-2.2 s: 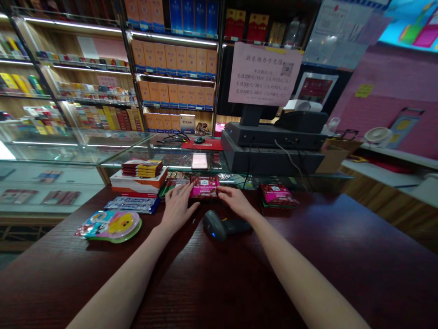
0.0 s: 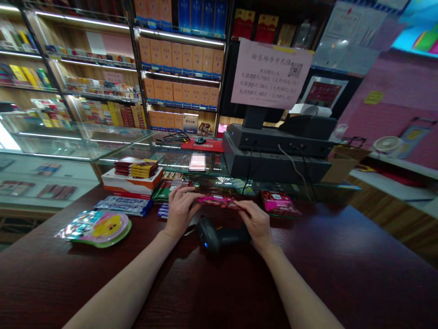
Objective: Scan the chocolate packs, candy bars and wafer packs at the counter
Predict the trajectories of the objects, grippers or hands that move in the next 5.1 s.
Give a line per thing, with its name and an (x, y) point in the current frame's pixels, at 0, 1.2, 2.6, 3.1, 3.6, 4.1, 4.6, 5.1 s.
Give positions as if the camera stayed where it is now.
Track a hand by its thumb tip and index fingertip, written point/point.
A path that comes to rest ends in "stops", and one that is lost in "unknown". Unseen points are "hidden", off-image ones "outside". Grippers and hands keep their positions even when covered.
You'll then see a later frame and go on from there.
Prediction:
pink and brown chocolate pack: (216, 200) (220, 203) (212, 197) (210, 198) (209, 200) (206, 197) (203, 194) (203, 194)
left hand: (202, 201)/(203, 197) (204, 196)/(206, 183) (204, 210)/(204, 183) (202, 208)/(201, 180) (200, 208)/(202, 184) (196, 206)/(200, 182) (194, 205)/(197, 181) (194, 203)/(196, 180)
right hand: (240, 208)/(232, 203) (236, 198)/(238, 200) (225, 212)/(225, 188) (224, 212)/(224, 189) (224, 212)/(223, 190) (228, 212)/(223, 193) (234, 240)/(228, 209) (230, 243)/(218, 223)

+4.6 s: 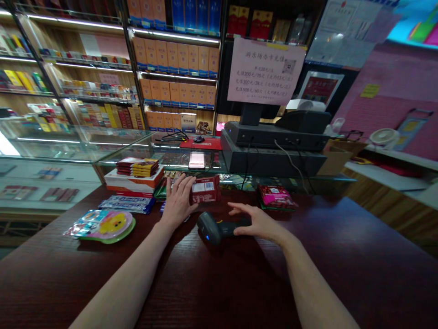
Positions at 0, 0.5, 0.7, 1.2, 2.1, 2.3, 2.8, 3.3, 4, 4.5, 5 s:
pink and brown chocolate pack: (203, 190) (203, 190) (203, 190) (202, 189) (202, 189) (201, 189) (201, 189) (204, 189) (214, 193) (215, 192) (216, 187)
black handheld barcode scanner: (218, 229) (218, 227) (218, 224) (234, 206) (237, 208) (235, 208) (224, 223) stops
left hand: (195, 201)/(196, 177) (195, 200)/(196, 177) (195, 199)/(195, 176) (194, 199)/(195, 177) (194, 198)/(195, 177) (193, 198)/(195, 177) (194, 199)/(193, 177) (196, 199)/(196, 176) (204, 202)/(206, 180) (203, 200)/(203, 178) (206, 197)/(200, 188)
right hand: (234, 232)/(227, 204) (231, 235)/(218, 217) (231, 232)/(218, 215) (240, 218)/(233, 202) (244, 222)/(237, 206) (244, 222)/(237, 207) (233, 235)/(225, 212) (230, 240)/(224, 214) (228, 212)/(223, 204) (228, 209)/(222, 201) (230, 211)/(224, 195)

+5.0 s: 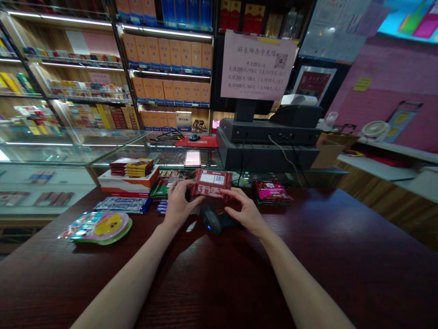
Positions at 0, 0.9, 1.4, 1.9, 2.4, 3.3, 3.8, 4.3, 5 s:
pink and brown chocolate pack: (211, 184) (217, 191) (220, 191) (234, 186) (263, 187) (273, 183) (270, 186) stops
left hand: (202, 195)/(195, 185) (197, 190)/(201, 189) (201, 187)/(202, 185) (216, 178)/(215, 168) (247, 179)/(254, 173) (261, 175)/(264, 171) (259, 179)/(260, 177) (258, 181)/(259, 179) (249, 180)/(251, 177)
right hand: (226, 207)/(219, 191) (235, 193)/(233, 190) (239, 190)/(238, 192) (254, 183)/(253, 176) (287, 185)/(282, 182) (290, 181)/(282, 175) (286, 183)/(279, 178) (285, 185)/(278, 179) (279, 181)/(270, 176)

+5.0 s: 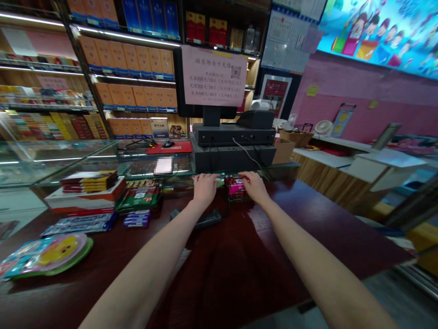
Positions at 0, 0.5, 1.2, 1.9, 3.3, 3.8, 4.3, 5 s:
green and brown chocolate pack: (140, 196) (140, 196) (143, 195) (150, 194) (164, 197) (170, 192) (181, 191) (186, 192)
left hand: (217, 181)/(220, 177) (175, 188)/(179, 183) (153, 204)/(151, 202) (157, 197)/(159, 199) (151, 208)/(146, 193) (159, 206)/(148, 188) (171, 207)/(162, 194) (166, 208)/(170, 196)
right hand: (244, 179)/(237, 175) (218, 186)/(212, 183) (213, 194)/(207, 193) (184, 198)/(180, 190) (173, 202)/(170, 194) (181, 201)/(178, 192) (194, 202)/(192, 193) (201, 204)/(195, 193)

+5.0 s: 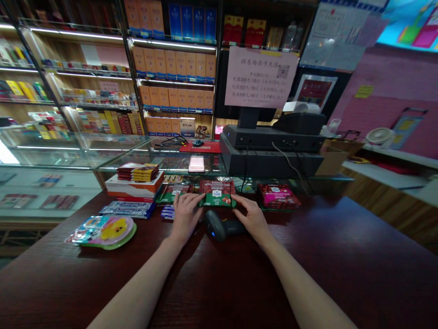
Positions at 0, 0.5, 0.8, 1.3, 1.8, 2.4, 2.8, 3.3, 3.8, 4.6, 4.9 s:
green and brown chocolate pack: (217, 193) (219, 194) (219, 196) (220, 199) (220, 197) (220, 196) (218, 198) (216, 199) (214, 193) (209, 193) (206, 195)
left hand: (200, 207)/(205, 194) (202, 207)/(207, 196) (201, 206)/(208, 197) (200, 204)/(206, 200) (201, 200)/(205, 198) (203, 196)/(201, 186) (202, 194)/(204, 189) (202, 194)/(204, 187) (201, 196)/(204, 181) (204, 205)/(200, 180) (202, 205)/(195, 176)
right hand: (236, 208)/(230, 196) (241, 206)/(233, 197) (242, 205)/(233, 200) (243, 203)/(234, 200) (241, 201)/(235, 199) (237, 195)/(236, 194) (235, 194)/(238, 193) (234, 195)/(229, 191) (224, 203)/(227, 183) (223, 206)/(224, 181) (222, 208)/(221, 183)

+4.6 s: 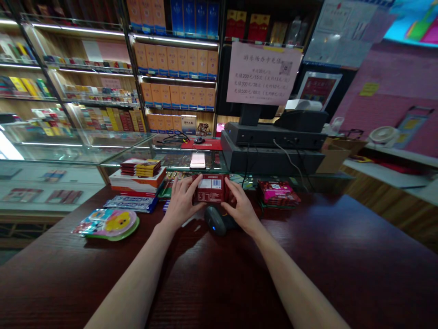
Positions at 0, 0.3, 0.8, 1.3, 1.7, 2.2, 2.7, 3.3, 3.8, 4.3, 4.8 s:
black handheld barcode scanner: (223, 221) (223, 221) (223, 221) (223, 221) (223, 221) (223, 221) (226, 209) (228, 206) (227, 209) (219, 223) (221, 224)
green and brown chocolate pack: (210, 188) (207, 190) (206, 191) (205, 191) (195, 187) (194, 186) (195, 189) (196, 190) (195, 190) (196, 189) (198, 188)
left hand: (205, 200)/(201, 175) (203, 200)/(197, 172) (200, 200)/(197, 174) (199, 201)/(197, 175) (189, 197)/(185, 174) (189, 197)/(184, 175) (189, 198)/(187, 176) (188, 199)/(188, 177) (188, 199)/(188, 177) (189, 199)/(187, 176) (191, 198)/(190, 175)
right hand: (224, 202)/(225, 177) (223, 203)/(222, 178) (220, 204)/(219, 180) (223, 203)/(223, 180) (233, 213)/(228, 193) (230, 236)/(221, 206) (232, 221)/(226, 203) (234, 217)/(230, 202) (233, 221)/(228, 205) (227, 234)/(221, 218) (227, 220)/(223, 209)

